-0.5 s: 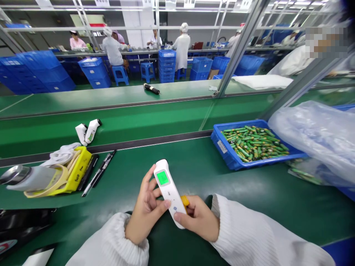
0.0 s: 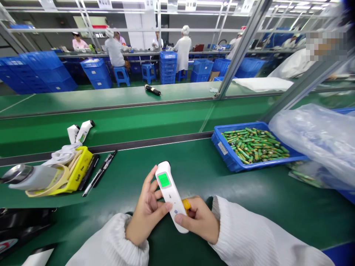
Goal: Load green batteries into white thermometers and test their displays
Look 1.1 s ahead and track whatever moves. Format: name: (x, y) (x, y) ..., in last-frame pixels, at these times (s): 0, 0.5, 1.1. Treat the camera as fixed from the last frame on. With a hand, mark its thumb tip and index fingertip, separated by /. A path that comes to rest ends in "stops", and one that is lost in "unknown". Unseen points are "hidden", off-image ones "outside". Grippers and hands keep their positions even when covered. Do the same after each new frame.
right hand: (173, 217)/(182, 223) (171, 216)/(179, 219) (172, 217)/(174, 218)

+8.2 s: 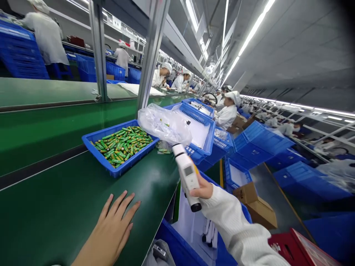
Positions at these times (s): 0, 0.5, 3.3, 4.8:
pair of white thermometers: (187, 176) (142, 180) (143, 171) (143, 171)
left hand: (131, 219)/(143, 204) (130, 228)/(148, 218) (141, 231)/(145, 209) unknown
right hand: (189, 191)/(184, 161) (158, 185)/(140, 167) unknown

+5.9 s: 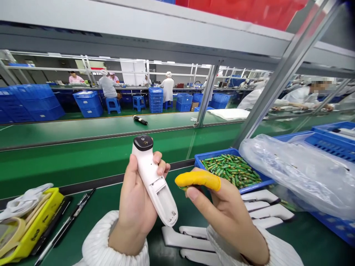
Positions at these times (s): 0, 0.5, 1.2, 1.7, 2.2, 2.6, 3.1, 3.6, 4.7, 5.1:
white thermometer: (154, 181) (150, 193) (144, 182) (151, 174) (173, 184) (162, 198) (161, 185) stops
white thermometer: (185, 239) (185, 239) (185, 239) (185, 239) (185, 239) (185, 239) (194, 241) (191, 197) (140, 189) (131, 182)
green battery: (187, 189) (170, 206) (162, 197) (167, 194) hidden hidden hidden hidden hidden hidden
green battery: hidden hidden hidden hidden hidden hidden hidden (226, 142) (177, 186) (152, 209)
left hand: (137, 153)/(151, 159) (130, 159)/(151, 169) (120, 156)/(141, 138) (137, 153)/(157, 149) (173, 168)/(171, 160) (162, 180)/(160, 175) (173, 241)/(186, 227) (177, 201)/(174, 146) (111, 161)/(137, 167) (102, 158)/(125, 154)
right hand: (188, 189)/(181, 181) (166, 206)/(173, 218) (175, 226)/(164, 223) (158, 210)/(168, 203) (214, 172)/(211, 162) (210, 176)/(207, 170) (215, 158)/(212, 159) (225, 140)/(226, 134) (165, 217)/(164, 223) (161, 219)/(157, 216)

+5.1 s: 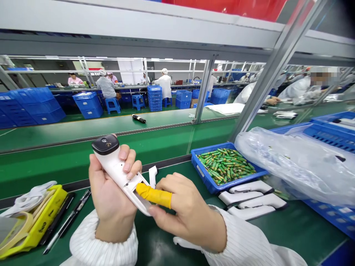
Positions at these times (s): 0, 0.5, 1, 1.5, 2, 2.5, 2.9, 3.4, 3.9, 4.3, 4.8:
white thermometer: (123, 174) (128, 174) (134, 178) (166, 173) (155, 168) (171, 170) stops
white thermometer: (204, 221) (204, 221) (204, 221) (204, 221) (204, 221) (212, 223) (184, 191) (165, 168) (151, 173) (141, 163) (144, 164)
green battery: (143, 197) (152, 194) (156, 202) (170, 188) hidden hidden hidden hidden hidden hidden hidden
green battery: hidden (162, 188) (149, 205) (166, 189) hidden hidden hidden hidden hidden hidden hidden
green battery: hidden hidden hidden hidden hidden hidden (213, 145) (195, 167) (175, 177) (159, 185) (162, 183)
green battery: hidden hidden hidden hidden hidden hidden hidden (208, 156) (189, 195) (184, 191) (178, 185)
left hand: (96, 153)/(115, 148) (103, 152)/(122, 157) (115, 151)/(133, 141) (170, 159)/(167, 149) (168, 174)/(167, 168) (211, 235)/(208, 222) (185, 196)/(187, 191) (164, 151)/(172, 151) (138, 158)/(150, 150) (124, 152)/(138, 144) (125, 150)/(142, 143)
right hand: (151, 205)/(149, 203) (170, 194)/(169, 190) (141, 223)/(155, 204) (198, 159)/(194, 161) (206, 169)/(198, 160) (207, 159)/(205, 157) (208, 146)/(205, 144) (193, 155)/(191, 160) (164, 190)/(169, 194) (161, 202)/(170, 201) (183, 200)/(180, 192)

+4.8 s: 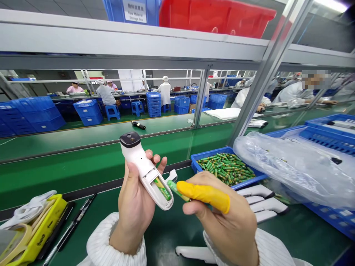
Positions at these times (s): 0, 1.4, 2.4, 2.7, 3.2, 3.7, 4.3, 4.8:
white thermometer: (145, 171) (134, 183) (142, 195) stops
white thermometer: (195, 253) (195, 253) (224, 246) (175, 188) (148, 192) (141, 181) (132, 181) (160, 184)
green battery: hidden hidden (205, 148) (210, 163) (171, 206) (164, 200) (157, 201) (166, 205)
left hand: (128, 158)/(143, 151) (144, 169)/(145, 164) (218, 257)/(216, 243) (180, 172)/(181, 168) (146, 163)/(154, 164) (134, 158)/(142, 155) (121, 164)/(136, 161) (146, 157)/(162, 155)
right hand: (183, 205)/(181, 198) (204, 175)/(200, 171) (208, 146)/(208, 147) (212, 151)/(211, 151) (166, 201)/(164, 200) (185, 194)/(175, 198) (157, 217)/(160, 210) (176, 182)/(178, 187)

